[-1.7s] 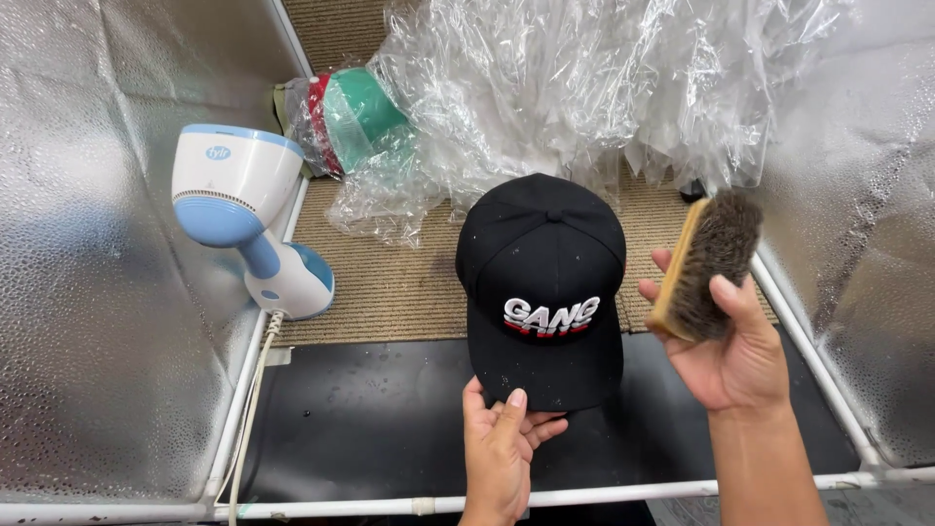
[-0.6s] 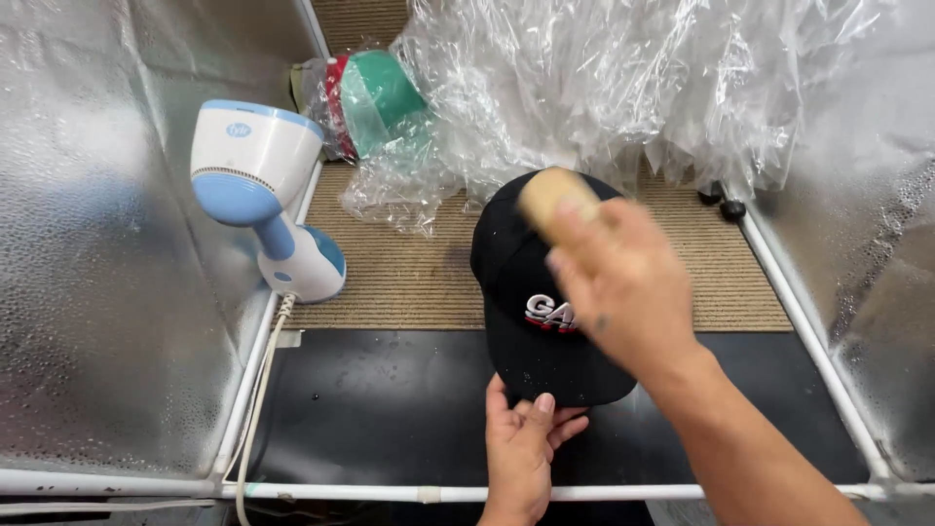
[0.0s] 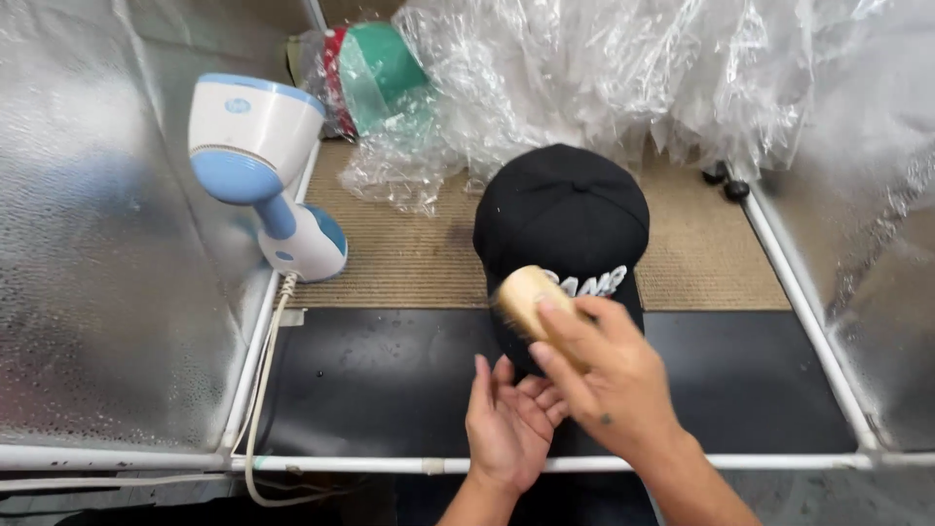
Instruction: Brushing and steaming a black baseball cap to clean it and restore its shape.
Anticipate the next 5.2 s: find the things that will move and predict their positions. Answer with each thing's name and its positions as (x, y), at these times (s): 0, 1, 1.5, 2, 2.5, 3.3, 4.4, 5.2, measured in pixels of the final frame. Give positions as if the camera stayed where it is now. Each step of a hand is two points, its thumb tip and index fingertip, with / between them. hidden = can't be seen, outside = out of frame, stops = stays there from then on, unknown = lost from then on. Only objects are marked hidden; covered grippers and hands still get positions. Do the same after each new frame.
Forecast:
wooden bristle brush: (541, 310) (552, 387) (587, 374) (712, 324) (513, 329) (629, 360) (658, 191) (670, 176)
black baseball cap with GANG logo: (561, 256) (565, 254) (565, 257) (563, 260) (569, 255) (564, 264) (568, 277) (567, 283)
left hand: (480, 357)/(510, 363) (479, 354)/(528, 350) (513, 364)/(528, 373) (515, 366)/(535, 377) (535, 381)/(535, 379) (528, 377)/(530, 403) (536, 382)/(537, 362) (540, 389)/(535, 366)
right hand: (545, 350)/(545, 309) (556, 424)/(551, 385) (596, 419)/(594, 378) (705, 345)/(718, 320) (518, 364)/(507, 331) (643, 395)/(632, 362) (669, 200)/(661, 192) (685, 200)/(685, 164)

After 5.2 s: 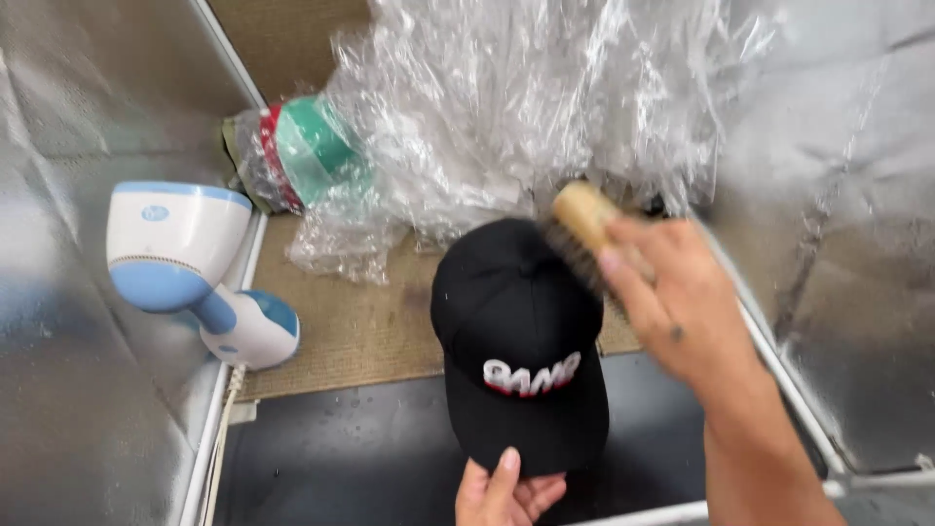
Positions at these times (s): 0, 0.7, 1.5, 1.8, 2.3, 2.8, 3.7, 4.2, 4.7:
wooden bristle brush: (596, 237) (610, 290) (513, 246) (504, 265) (418, 277) (418, 319) (433, 323) (458, 259) (498, 229)
black baseball cap with GANG logo: (520, 343) (525, 347) (504, 352) (504, 352) (516, 347) (536, 354) (535, 369) stops
left hand: (513, 452)/(507, 425) (515, 451)/(512, 428) (482, 453)/(469, 490) (514, 484)/(493, 503) (424, 291)/(404, 284) (431, 345)/(396, 328) (437, 356)/(413, 332) (450, 291)/(437, 262) (489, 247)/(479, 238)
right hand: (612, 260)/(609, 222) (617, 290)/(598, 288) (519, 275)/(524, 228) (524, 291)/(521, 257) (552, 283)/(558, 238) (568, 280)/(572, 233) (571, 291)/(575, 250) (541, 350)/(568, 288) (540, 373)/(577, 305)

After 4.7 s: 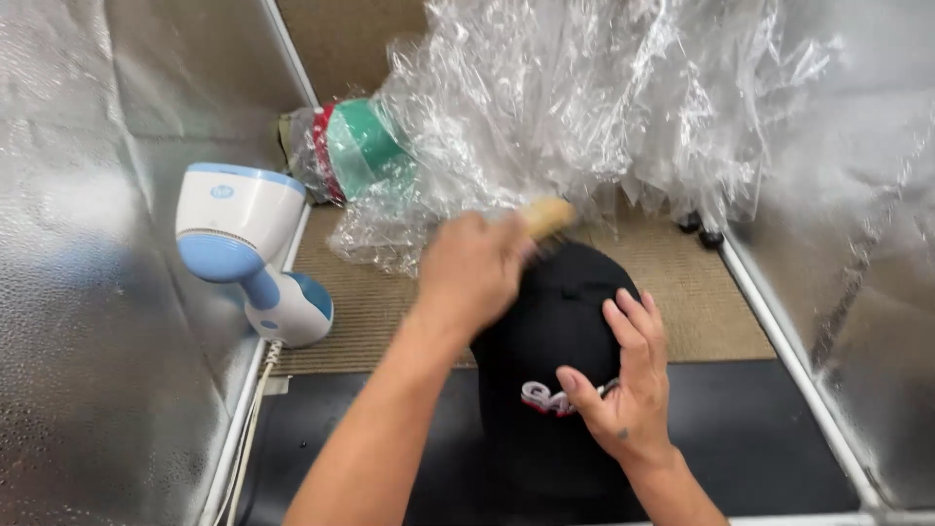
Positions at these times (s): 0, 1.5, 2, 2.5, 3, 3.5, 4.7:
wooden bristle brush: (535, 228) hidden (460, 290) (528, 394) (515, 343) (563, 311) (657, 354)
left hand: (525, 245)/(515, 236) (492, 252)/(479, 263) (462, 309)/(450, 295) (535, 436)/(520, 398) (512, 419)/(499, 390) (502, 417)/(494, 391) (488, 407)/(488, 387)
right hand: (566, 371)/(608, 307) (564, 370)/(608, 309) (558, 366)/(605, 304) (557, 443)/(551, 370) (525, 386)/(513, 332) (568, 348)/(571, 298) (669, 404)/(699, 356)

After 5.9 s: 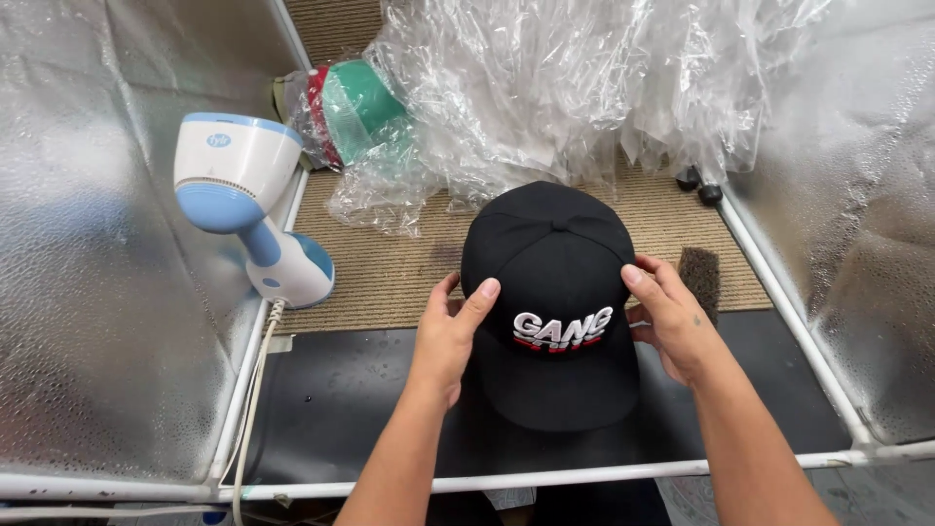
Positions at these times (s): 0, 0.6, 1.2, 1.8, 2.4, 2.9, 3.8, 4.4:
black baseball cap with GANG logo: (552, 304) (550, 306) (547, 309) (549, 299) (550, 301) (541, 261) (548, 354) (524, 394)
left hand: (494, 282)/(454, 275) (485, 267)/(459, 263) (497, 234)/(474, 199) (508, 238)/(487, 185) (503, 233)/(464, 195) (481, 218)/(455, 230) (566, 365)/(539, 320) (559, 363)/(539, 343)
right hand: (629, 269)/(630, 261) (635, 244)/(621, 263) (595, 227)/(574, 207) (592, 238)/(579, 208) (589, 224)/(582, 197) (577, 186)/(587, 185) (609, 261)/(593, 281) (612, 323)/(590, 275)

